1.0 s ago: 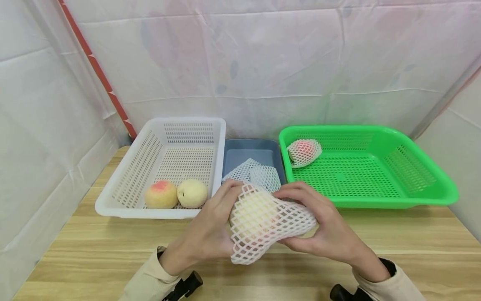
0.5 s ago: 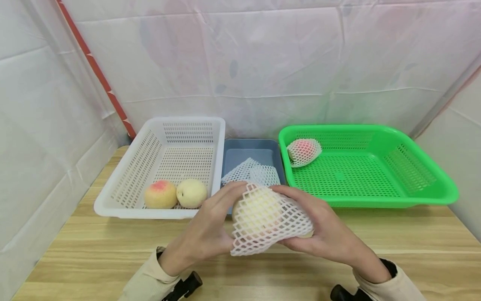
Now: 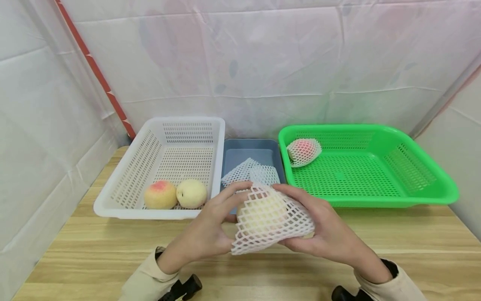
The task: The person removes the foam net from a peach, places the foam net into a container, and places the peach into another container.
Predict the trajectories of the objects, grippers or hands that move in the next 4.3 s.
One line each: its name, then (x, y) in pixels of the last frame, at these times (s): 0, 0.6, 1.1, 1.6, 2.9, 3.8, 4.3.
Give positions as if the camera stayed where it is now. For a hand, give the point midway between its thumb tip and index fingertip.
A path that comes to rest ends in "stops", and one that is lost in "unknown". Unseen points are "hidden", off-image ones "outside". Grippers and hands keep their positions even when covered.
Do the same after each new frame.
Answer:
yellow-pink peach: (262, 215) (256, 214) (257, 212) (258, 212) (244, 205) (223, 189) hidden
white foam net: (271, 220) (270, 218) (271, 217) (272, 216) (261, 202) (272, 188) hidden
left hand: (266, 223) (262, 214) (261, 218) (262, 218) (248, 200) (231, 186) unknown
right hand: (285, 216) (284, 215) (286, 215) (285, 214) (296, 206) (312, 192) unknown

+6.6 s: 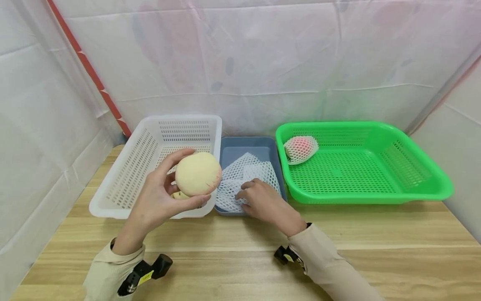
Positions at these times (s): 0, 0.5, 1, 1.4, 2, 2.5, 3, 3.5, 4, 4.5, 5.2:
yellow-pink peach: (198, 175) (197, 175) (191, 171) (191, 170) (181, 160) (170, 160) (171, 160) (175, 169) (185, 169) stops
white foam net: (234, 195) (233, 196) (232, 196) (258, 194) stops
left hand: (206, 175) (205, 175) (201, 172) (201, 172) (189, 163) (178, 166) (179, 167) (184, 175) (182, 178) (188, 169) (218, 169)
right hand: (248, 205) (247, 201) (246, 197) (241, 175) (221, 191) (223, 186) (222, 188) (222, 188) (222, 188) (222, 186) (257, 170)

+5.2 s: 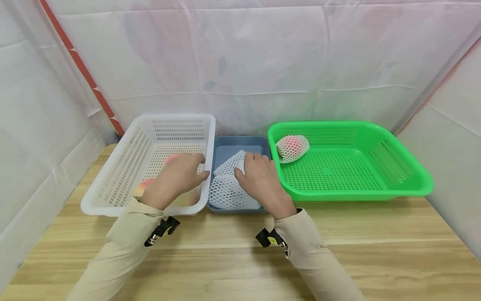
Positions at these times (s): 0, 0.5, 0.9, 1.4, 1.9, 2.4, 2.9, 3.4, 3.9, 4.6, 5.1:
yellow-pink peach: (291, 147) (291, 147) (290, 148) (288, 148) (290, 155) (300, 168) (303, 169) (300, 169) (289, 187) (258, 236) (255, 232)
white foam net: (292, 148) (292, 148) (290, 148) (287, 148) (286, 156) (298, 169) (300, 170) (299, 169) (286, 187) (255, 236) (253, 232)
left hand: (211, 168) (231, 165) (255, 168) (285, 170) (287, 178) (286, 179) (288, 179) (288, 178) (270, 172) (256, 205) (241, 217)
right hand: (250, 169) (266, 163) (283, 150) (295, 149) (297, 150) (312, 166) (313, 167) (309, 170) (297, 190) (265, 240) (264, 237)

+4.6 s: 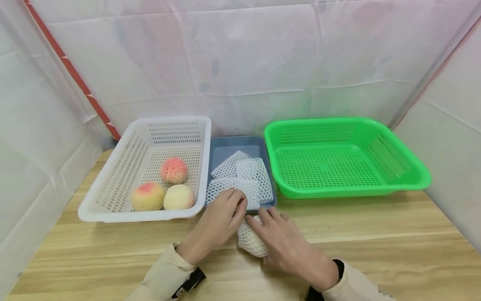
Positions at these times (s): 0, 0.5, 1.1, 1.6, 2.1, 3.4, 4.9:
yellow-pink peach: (256, 237) (254, 233) (260, 229) (258, 230) (258, 226) (238, 223) (215, 218)
white foam net: (254, 237) (252, 233) (257, 229) (256, 229) (258, 225) (252, 227) (267, 187)
left hand: (253, 205) (239, 218) (235, 222) (244, 230) (248, 221) (244, 227) (228, 219)
right hand: (264, 241) (263, 237) (270, 229) (270, 233) (274, 234) (278, 220) (292, 186)

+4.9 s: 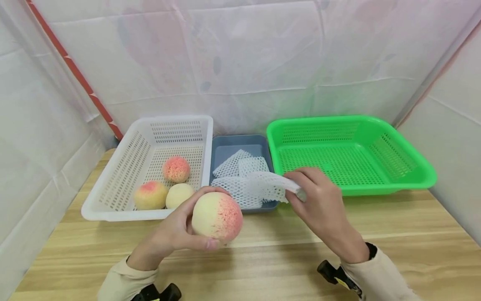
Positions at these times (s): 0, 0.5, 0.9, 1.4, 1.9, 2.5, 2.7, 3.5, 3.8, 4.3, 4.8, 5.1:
yellow-pink peach: (217, 217) (212, 212) (210, 208) (209, 207) (206, 201) (159, 187) (133, 187) (120, 186) (122, 186) (124, 188) (126, 180) (129, 181)
white foam net: (269, 186) (246, 167) (243, 178) (243, 177) (249, 178) stops
left hand: (229, 219) (223, 211) (222, 207) (221, 205) (219, 201) (171, 184) (146, 183) (131, 184) (130, 186) (130, 192) (129, 180) (131, 176)
right hand: (294, 186) (263, 175) (243, 190) (242, 192) (242, 192) (219, 178) (210, 180) (213, 192) stops

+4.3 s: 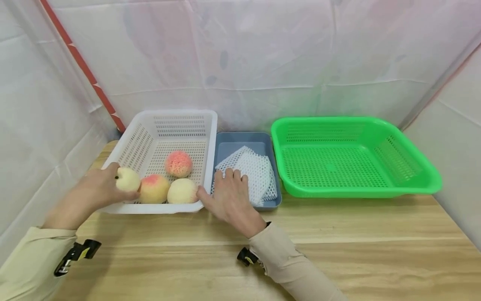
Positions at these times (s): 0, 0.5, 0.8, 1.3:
yellow-pink peach: (125, 181) (128, 174) (131, 174) (149, 161)
left hand: (132, 186) (131, 174) (133, 169) unknown

